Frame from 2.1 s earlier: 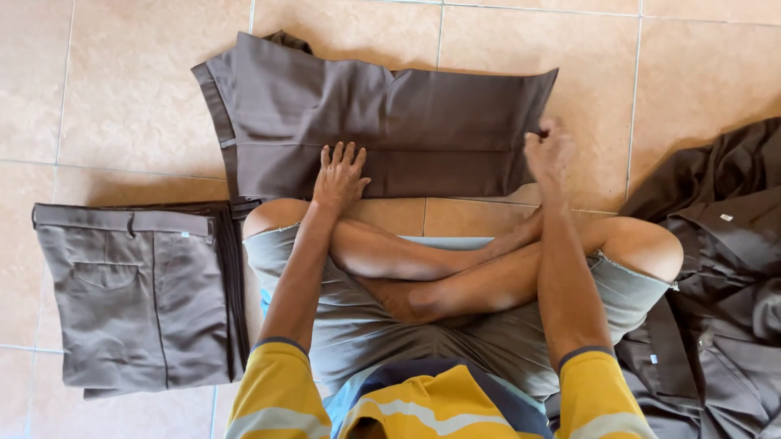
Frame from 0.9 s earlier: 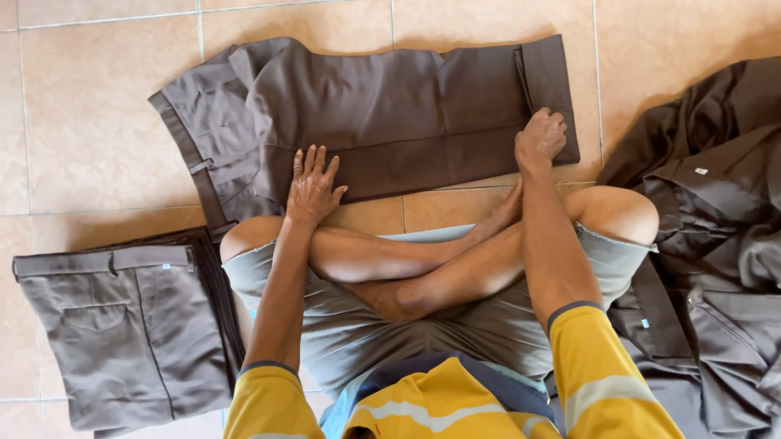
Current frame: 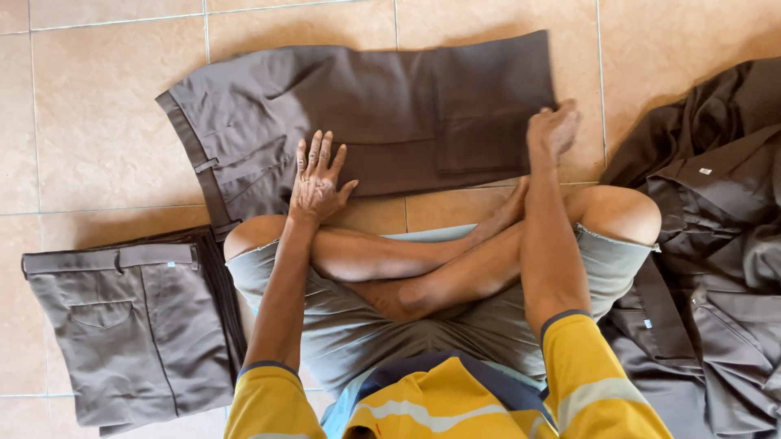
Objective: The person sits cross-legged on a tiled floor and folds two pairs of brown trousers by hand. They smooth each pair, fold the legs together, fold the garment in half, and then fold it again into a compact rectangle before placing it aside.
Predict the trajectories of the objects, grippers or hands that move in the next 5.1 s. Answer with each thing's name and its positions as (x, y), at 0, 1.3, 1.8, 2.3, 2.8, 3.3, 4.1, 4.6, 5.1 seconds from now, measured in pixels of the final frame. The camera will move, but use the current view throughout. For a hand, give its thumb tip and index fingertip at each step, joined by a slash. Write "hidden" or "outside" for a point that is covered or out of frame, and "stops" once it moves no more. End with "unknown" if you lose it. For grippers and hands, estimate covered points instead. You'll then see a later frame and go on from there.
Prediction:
brown trousers: (360, 122) (352, 124) (353, 123) (358, 128) (360, 117) (364, 120) (390, 126) (330, 130) (365, 130)
left hand: (355, 183)/(342, 148) (357, 191)/(346, 157) (398, 160)/(386, 156) (368, 169)/(360, 165) (340, 162)/(317, 137) (367, 169)/(359, 173) (397, 176)/(393, 160) (413, 208)/(414, 197) (436, 202)/(432, 204)
right hand: (541, 111)/(555, 108) (521, 106)/(539, 106) (516, 112)/(538, 111) (520, 113)/(532, 115) (527, 119)/(541, 121) (528, 125)/(541, 127) (567, 82)/(581, 98) (317, 101)/(317, 97) (445, 152)/(467, 152)

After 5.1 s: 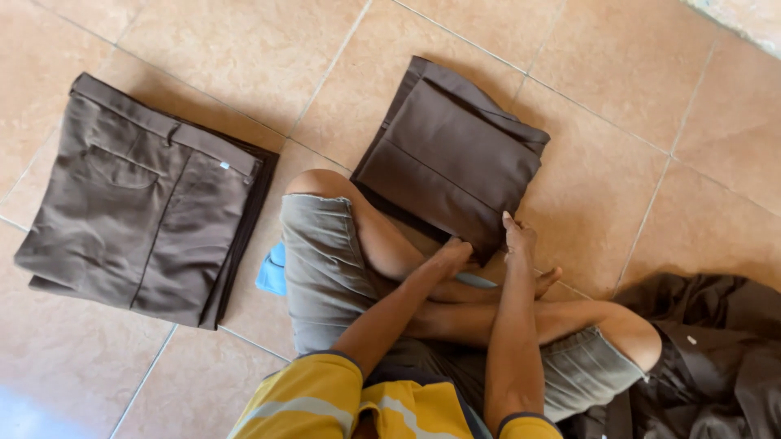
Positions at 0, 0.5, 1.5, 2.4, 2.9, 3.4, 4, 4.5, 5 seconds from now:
brown trousers: (449, 156) (448, 153) (448, 153) (440, 150) (444, 151) (447, 150) (447, 150) (444, 152) (467, 53)
left hand: (476, 247)/(467, 246) (425, 200)/(415, 169) (466, 242)/(450, 193) (466, 242)/(445, 193) (409, 156)/(398, 147) (364, 146)/(356, 136) (370, 141)/(342, 134) (384, 139)/(372, 134) (463, 1)/outside
right hand: (503, 211)/(515, 222) (483, 216)/(488, 224) (534, 161)/(527, 158) (538, 175)/(522, 194) (510, 198)/(510, 206) (497, 184)/(522, 187) (493, 181)/(522, 172) (488, 196)/(510, 192) (488, 194)/(500, 190)

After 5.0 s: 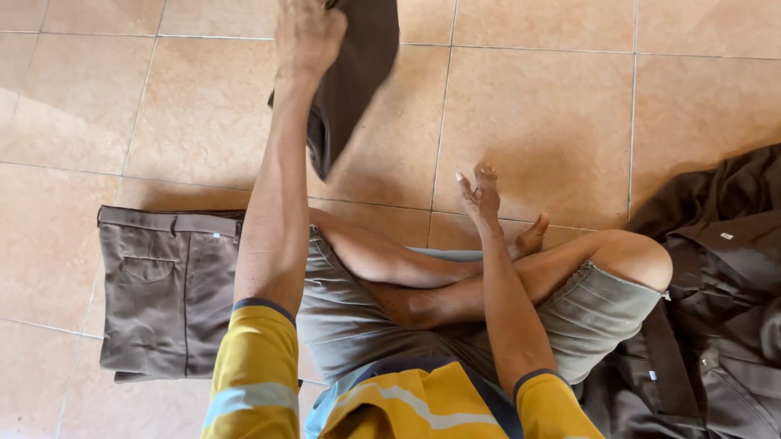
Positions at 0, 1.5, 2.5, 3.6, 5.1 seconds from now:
brown trousers: (351, 67) (444, 123) (459, 138) (462, 138) (466, 138)
left hand: (325, 29)/(315, 20) (402, 203)/(403, 201) (401, 185)/(393, 193) (369, 165)/(372, 169) (376, 167)/(373, 170)
right hand: (459, 173)/(475, 164) (496, 165)/(528, 153) (458, 184)/(481, 170) (441, 208)/(466, 186) (440, 211)/(464, 187)

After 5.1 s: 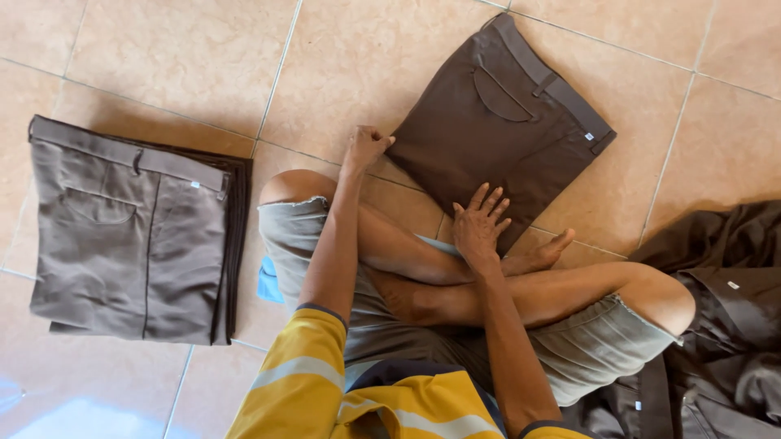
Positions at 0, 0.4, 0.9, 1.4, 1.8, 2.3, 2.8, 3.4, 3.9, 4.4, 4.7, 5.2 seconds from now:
brown trousers: (500, 132) (498, 133) (500, 131) (491, 125) (475, 121) (454, 118) (440, 130) (461, 129) (461, 125) (463, 125) (463, 128) (471, 132)
left hand: (391, 140)/(386, 142) (390, 145)/(386, 144) (399, 146)/(391, 141) (385, 138)/(366, 132) (464, 169)/(450, 135) (435, 158)/(421, 128) (431, 164)/(415, 121) (434, 148)/(406, 104) (434, 142)/(409, 99) (434, 143)/(410, 101) (430, 143)/(408, 101) (388, 134)/(368, 123)
right hand: (455, 206)/(487, 186) (455, 207)/(488, 187) (455, 206)/(488, 186) (453, 200)/(478, 185) (463, 195)/(462, 186) (532, 183)/(547, 181) (503, 179)/(515, 183) (454, 163)/(488, 126) (460, 160)/(493, 127) (472, 167)/(500, 133) (477, 167)/(503, 134) (526, 159)/(551, 164)

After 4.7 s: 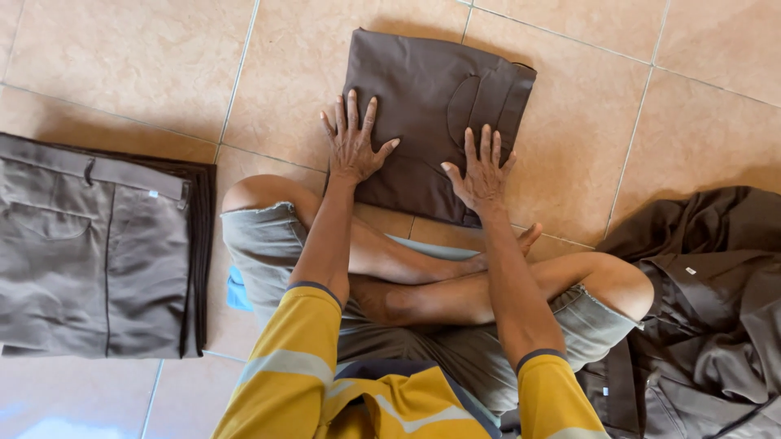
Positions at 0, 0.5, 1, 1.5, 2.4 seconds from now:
brown trousers: (430, 124) (439, 127) (439, 129) (435, 123) (223, 116)
left hand: (397, 140)/(372, 98) (356, 131)/(335, 121) (374, 138)/(349, 111) (359, 127)/(340, 116) (115, 182)/(96, 178)
right hand: (446, 163)/(469, 129) (495, 153)/(520, 157) (482, 156)/(510, 141) (485, 154)/(515, 154) (330, 63)/(344, 55)

